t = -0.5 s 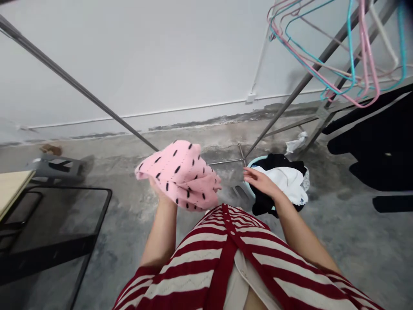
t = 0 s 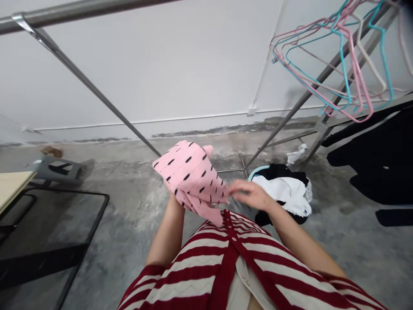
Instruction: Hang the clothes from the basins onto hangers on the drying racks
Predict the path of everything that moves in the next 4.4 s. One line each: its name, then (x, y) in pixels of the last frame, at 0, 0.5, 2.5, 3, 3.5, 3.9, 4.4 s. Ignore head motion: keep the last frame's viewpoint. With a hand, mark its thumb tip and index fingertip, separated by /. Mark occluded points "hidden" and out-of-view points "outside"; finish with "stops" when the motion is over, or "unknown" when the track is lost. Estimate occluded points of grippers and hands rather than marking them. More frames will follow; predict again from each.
pink sweater with black dashes: hidden (208, 185) (196, 209) (189, 204) (212, 188) (212, 188) (194, 189)
right hand: (234, 198)/(229, 194) (237, 163)/(237, 165) (219, 201)/(215, 200) (211, 206)/(210, 204) (239, 191)/(238, 194) (334, 135)/(339, 130) (322, 96)/(321, 99)

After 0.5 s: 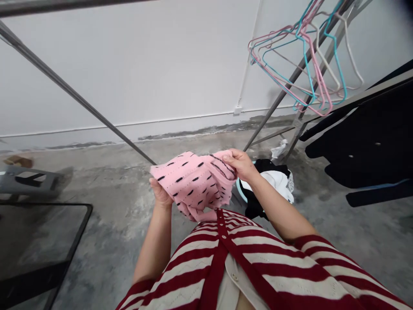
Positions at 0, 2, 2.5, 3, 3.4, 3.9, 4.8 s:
pink sweater with black dashes: (195, 182) (186, 207) (179, 203) (201, 186) (200, 185) (183, 188) (185, 189)
pink plastic hanger: (297, 62) (297, 62) (297, 62) (297, 62) (297, 62) (290, 60) (292, 114)
left hand: (164, 170)/(175, 163) (174, 207)/(172, 212) (163, 202)/(167, 199) unknown
right hand: (221, 157)/(222, 160) (208, 197)/(205, 197) (200, 202)/(200, 201) (227, 186)/(226, 189) (304, 128)/(308, 123) (291, 93)/(292, 96) (287, 159)/(282, 166)

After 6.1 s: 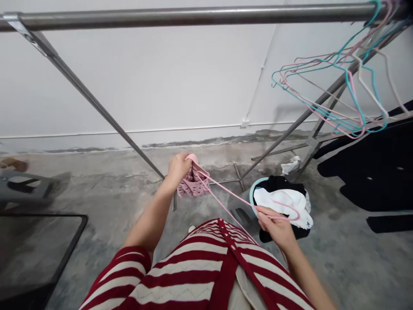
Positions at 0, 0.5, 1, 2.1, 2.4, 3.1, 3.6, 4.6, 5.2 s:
pink sweater with black dashes: (194, 180) (206, 189) (234, 194) (215, 204) (206, 199) (215, 193) (219, 204) (218, 199) (225, 195)
pink plastic hanger: (242, 202) (238, 200) (269, 207) (235, 200) (216, 189) (205, 187) (205, 188) (204, 183) (194, 175)
left hand: (188, 159)/(191, 157) (221, 185)/(224, 185) (227, 182)/(231, 178) (221, 193)/(219, 195) (204, 186)/(204, 188) (194, 185)/(195, 185) (197, 190)/(200, 188) (200, 190)/(204, 187) (184, 181)/(189, 178)
right hand: (259, 213)/(252, 208) (236, 201)/(231, 203) (263, 206)/(260, 212) (246, 199)/(242, 192) unknown

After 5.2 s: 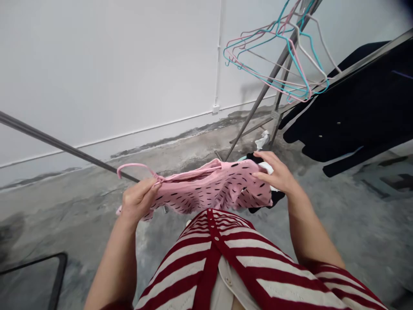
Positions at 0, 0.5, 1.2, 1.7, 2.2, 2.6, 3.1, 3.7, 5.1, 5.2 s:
pink sweater with black dashes: (203, 189) (195, 193) (211, 181) (202, 192) (191, 196) (199, 184) (200, 181) (207, 195) hidden hidden
pink plastic hanger: (168, 178) (185, 183) (223, 156) (203, 176) (188, 171) (182, 161) (177, 162) (193, 168) hidden hidden
left hand: (157, 188)/(162, 183) (177, 188)/(181, 182) (144, 176)/(144, 173) (186, 181)/(188, 184) (171, 175)/(174, 174) (168, 171)/(171, 168) (162, 169)/(167, 168) (150, 171)/(147, 159) (148, 210)/(151, 209) (145, 218)/(149, 216)
right hand: (251, 175)/(251, 158) (227, 181)/(226, 183) (253, 168)/(253, 167) (252, 180)/(249, 179) (258, 194)/(254, 194) (269, 171)/(273, 171) (272, 165)/(272, 158) (222, 193)/(228, 195) unknown

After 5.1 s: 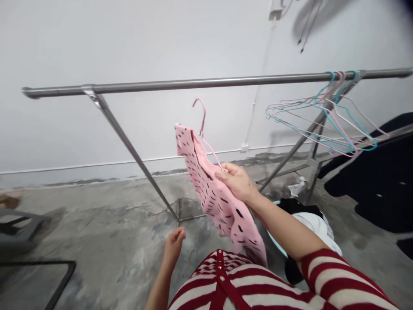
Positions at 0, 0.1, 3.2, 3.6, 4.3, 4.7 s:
white garment with blue trim: (313, 229) (313, 229) hidden (323, 212) (300, 202) (304, 209)
left hand: (184, 230)/(185, 230) (180, 238)/(181, 239) (248, 245)/(244, 245) (260, 223)/(260, 233) unknown

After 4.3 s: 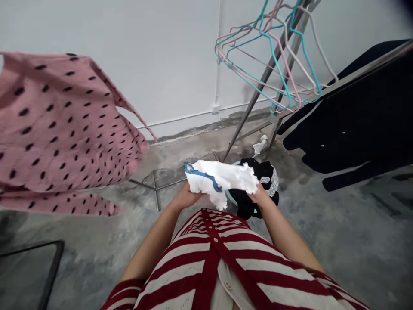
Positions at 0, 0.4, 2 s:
white garment with blue trim: (218, 179) (193, 198) (179, 202)
right hand: (237, 177)/(231, 172) (200, 198)/(193, 179) (221, 173)/(223, 169)

